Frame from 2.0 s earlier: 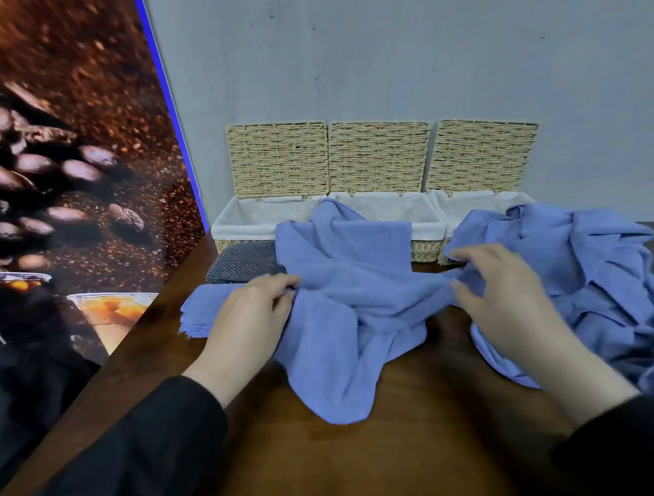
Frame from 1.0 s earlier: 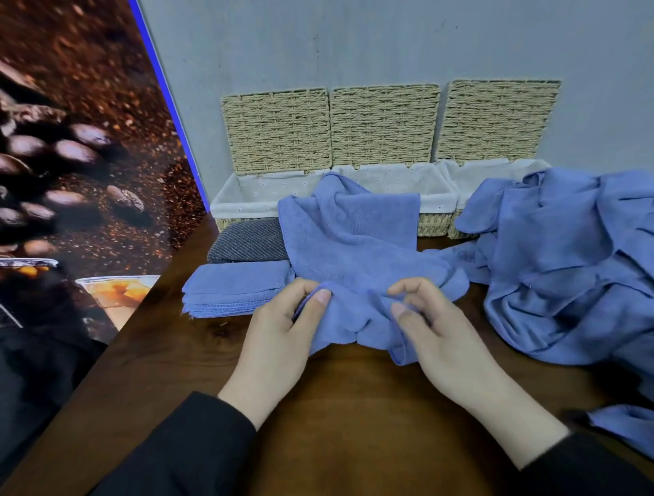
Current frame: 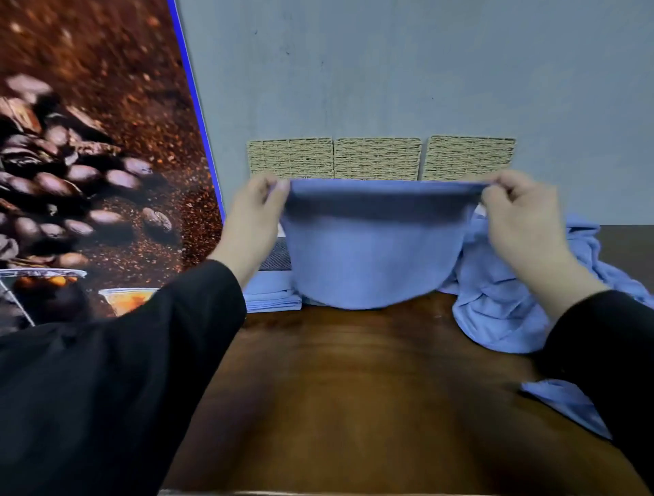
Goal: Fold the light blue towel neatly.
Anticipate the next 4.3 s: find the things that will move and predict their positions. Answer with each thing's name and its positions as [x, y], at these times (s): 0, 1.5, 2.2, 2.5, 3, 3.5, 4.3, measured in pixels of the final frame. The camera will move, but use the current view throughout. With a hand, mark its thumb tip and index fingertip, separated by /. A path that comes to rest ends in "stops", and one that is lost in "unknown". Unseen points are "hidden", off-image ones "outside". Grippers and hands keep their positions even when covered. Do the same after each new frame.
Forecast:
light blue Yoga Fitness towel: [373, 243] [359, 335] [376, 311] [353, 288] [368, 335] [366, 329] [374, 296]
left hand: [284, 184]/[285, 199] [305, 256]/[306, 258] [302, 259]/[301, 252] [304, 249]/[297, 224] [356, 311]/[368, 296] [321, 284]/[311, 284] [285, 208]/[299, 216]
right hand: [489, 193]/[467, 199] [372, 268]/[373, 273] [353, 205]/[347, 211] [349, 201]/[340, 203] [372, 306]/[359, 306] [390, 296]/[398, 304] [467, 233]/[489, 232]

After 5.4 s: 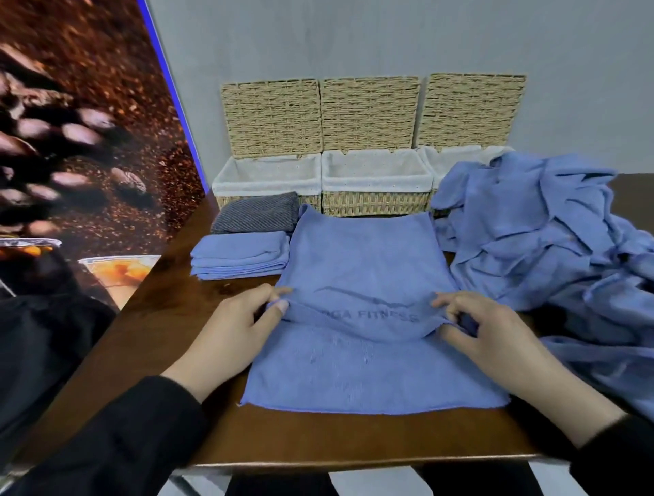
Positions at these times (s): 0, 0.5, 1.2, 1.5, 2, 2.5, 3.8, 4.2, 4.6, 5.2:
light blue Yoga Fitness towel: [368, 302] [366, 314] [368, 314] [349, 302] [337, 305] [311, 308] [379, 266] [382, 306] [378, 316] [372, 343]
left hand: [283, 302]/[274, 319] [272, 353]/[252, 371] [278, 385]/[264, 397] [415, 383]/[400, 335] [340, 322]/[344, 344] [226, 238]/[220, 263] [247, 279]/[268, 274] [264, 358]/[275, 354] [263, 366]/[272, 368] [249, 301]/[243, 327]
right hand: [442, 329]/[461, 332] [467, 381]/[489, 379] [494, 392]/[487, 391] [420, 358]/[413, 355] [367, 346]/[374, 353] [447, 293]/[473, 304] [533, 290]/[507, 286] [494, 367]/[484, 365] [514, 355]/[504, 360] [477, 272]/[478, 284]

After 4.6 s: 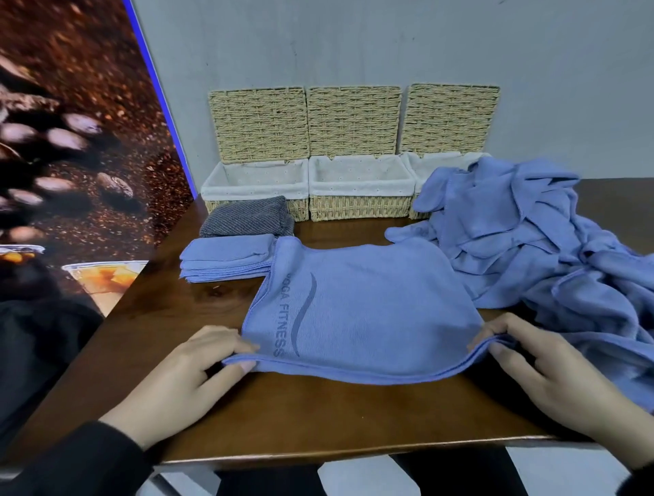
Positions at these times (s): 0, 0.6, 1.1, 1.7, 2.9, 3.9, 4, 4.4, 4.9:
light blue Yoga Fitness towel: [363, 312] [358, 338] [366, 333] [359, 326] [334, 308] [330, 292] [336, 304] [343, 298] [343, 292]
left hand: [252, 360]/[261, 364] [238, 300]/[232, 325] [328, 329]/[331, 301] [314, 334]/[321, 304] [297, 319]/[308, 309] [305, 331]/[317, 315] [304, 322]/[319, 303] [302, 270]/[307, 276] [325, 286]/[328, 268]
right hand: [488, 345]/[479, 349] [454, 270]/[456, 280] [424, 290]/[410, 284] [409, 266]/[434, 261] [363, 277]/[362, 258] [369, 296]/[372, 323] [379, 295]/[376, 321] [371, 257]/[378, 276] [365, 271]/[353, 264]

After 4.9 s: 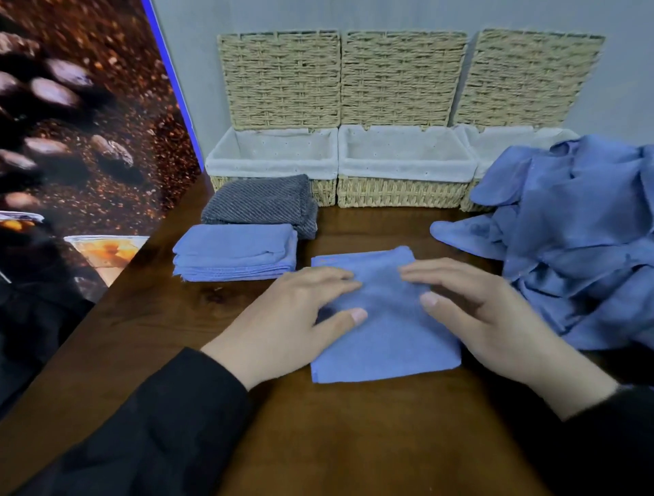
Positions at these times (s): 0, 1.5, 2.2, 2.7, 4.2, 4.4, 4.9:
light blue Yoga Fitness towel: [383, 317] [380, 309] [380, 314] [366, 291] [231, 221] [238, 217] [238, 217]
left hand: [361, 311]/[362, 278] [330, 290]/[332, 293] [360, 351]/[358, 275] [324, 276]/[315, 235] [227, 218]/[245, 204] [222, 203]/[236, 193] [404, 272]/[404, 252]
right hand: [419, 294]/[399, 279] [421, 293]/[423, 287] [413, 363]/[393, 292] [410, 260]/[402, 276] [237, 247]/[244, 208] [243, 232]/[249, 191] [435, 262]/[425, 242]

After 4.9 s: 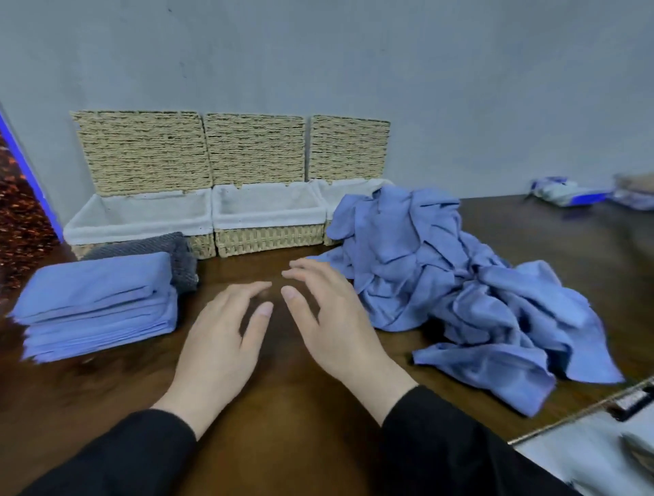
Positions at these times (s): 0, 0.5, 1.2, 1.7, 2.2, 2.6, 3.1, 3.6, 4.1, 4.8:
light blue Yoga Fitness towel: [501, 363] [504, 363] [397, 257] [317, 346] [306, 335] [311, 328] [289, 305] [339, 273] [323, 311] [298, 302]
left hand: [267, 301]/[271, 286] [498, 372]/[472, 336] [196, 148]/[217, 177] [244, 291]/[249, 294] [252, 308]/[241, 290] [255, 296]/[236, 320] [159, 212]/[143, 260] [211, 161]/[199, 131] [282, 301]/[260, 314] [263, 291]/[262, 286]
right hand: [289, 288]/[285, 275] [491, 311]/[492, 284] [401, 178]/[406, 188] [290, 294]/[288, 280] [300, 246]/[297, 260] [315, 235]/[307, 246] [344, 209]/[340, 226] [308, 185]/[309, 153] [322, 310]/[312, 289] [302, 331]/[299, 326]

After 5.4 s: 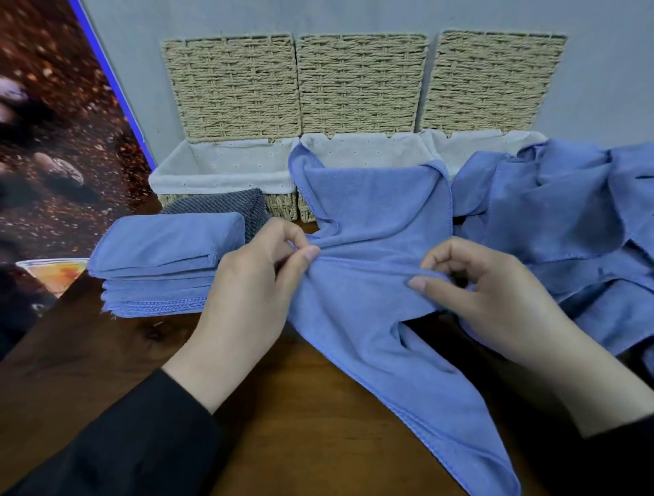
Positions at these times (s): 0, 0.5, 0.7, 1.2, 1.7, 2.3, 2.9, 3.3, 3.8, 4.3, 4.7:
light blue Yoga Fitness towel: [378, 286] [392, 296] [394, 284] [381, 276] [375, 233] [379, 332] [378, 300] [368, 322] [372, 347] [396, 343] [407, 309]
left hand: [315, 250]/[305, 259] [378, 273]/[367, 251] [405, 308]/[400, 277] [361, 303]/[363, 293] [194, 129]/[210, 150] [241, 281]/[235, 305] [247, 403]/[256, 405] [265, 453]/[282, 398] [285, 429]/[290, 408] [336, 261]/[340, 240] [334, 255]/[337, 233]
right hand: [411, 283]/[424, 282] [371, 303]/[376, 295] [411, 256]/[425, 279] [465, 229]/[496, 265] [595, 169]/[614, 171] [545, 302]/[577, 325] [542, 407]/[544, 426] [491, 436]/[508, 453] [468, 429]/[487, 440] [419, 214]/[412, 197] [444, 160]/[444, 173]

